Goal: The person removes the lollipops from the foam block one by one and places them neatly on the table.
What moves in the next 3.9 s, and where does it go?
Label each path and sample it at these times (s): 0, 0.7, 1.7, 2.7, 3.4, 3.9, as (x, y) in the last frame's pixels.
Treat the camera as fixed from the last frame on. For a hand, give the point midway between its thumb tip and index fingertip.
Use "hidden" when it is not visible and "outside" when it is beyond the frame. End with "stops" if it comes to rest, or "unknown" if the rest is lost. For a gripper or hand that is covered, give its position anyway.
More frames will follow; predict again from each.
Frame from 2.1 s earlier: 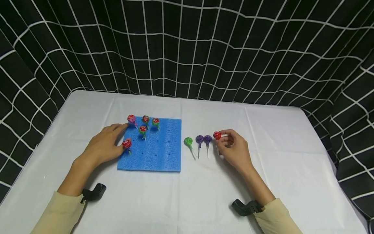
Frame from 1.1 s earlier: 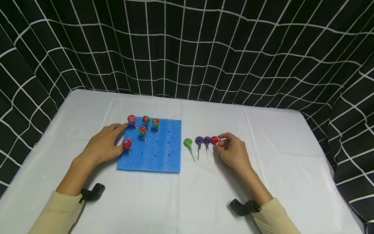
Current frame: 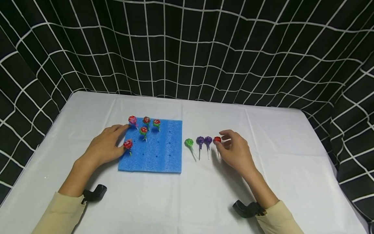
right hand: (222, 137) (204, 137) (176, 140) (151, 142) (142, 143) (140, 143)

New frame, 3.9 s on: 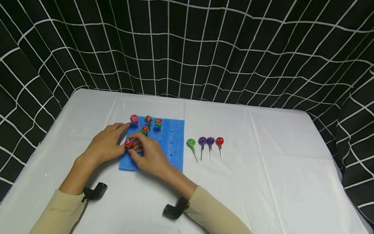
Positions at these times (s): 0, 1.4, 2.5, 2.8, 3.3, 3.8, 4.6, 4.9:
dark red lollipop with yellow stick: (129, 144) (130, 142) (141, 143) (153, 143) (180, 141) (193, 138) (215, 134) (224, 134)
right hand: (142, 142) (144, 140) (155, 142) (165, 142) (188, 142) (199, 138) (219, 134) (227, 134)

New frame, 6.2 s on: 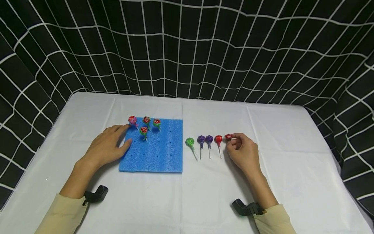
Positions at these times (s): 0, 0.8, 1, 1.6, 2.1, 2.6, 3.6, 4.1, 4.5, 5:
right hand: (235, 139) (234, 139) (235, 138) (235, 136) (224, 133) (202, 130) (173, 124) (168, 123) stops

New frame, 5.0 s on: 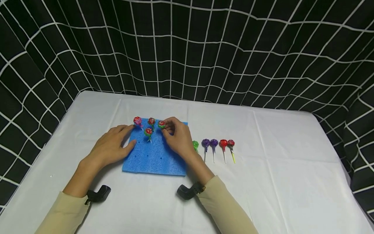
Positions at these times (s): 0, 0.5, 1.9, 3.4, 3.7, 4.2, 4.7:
green and red lollipop: (162, 125) (162, 123) (164, 119) (191, 129) (202, 126) (208, 125) (217, 126)
right hand: (173, 126) (174, 125) (175, 122) (198, 131) (207, 129) (214, 128) (221, 130)

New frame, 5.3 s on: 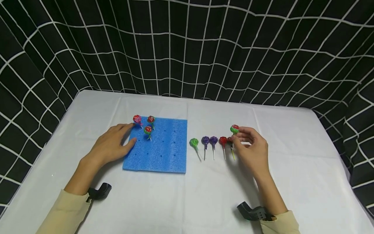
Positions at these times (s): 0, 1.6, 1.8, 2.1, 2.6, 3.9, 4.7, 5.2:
green and red lollipop: (235, 129) (238, 142) stops
right hand: (238, 132) (246, 142) (245, 142) (244, 140) (244, 136) (182, 130) (161, 130) (160, 131)

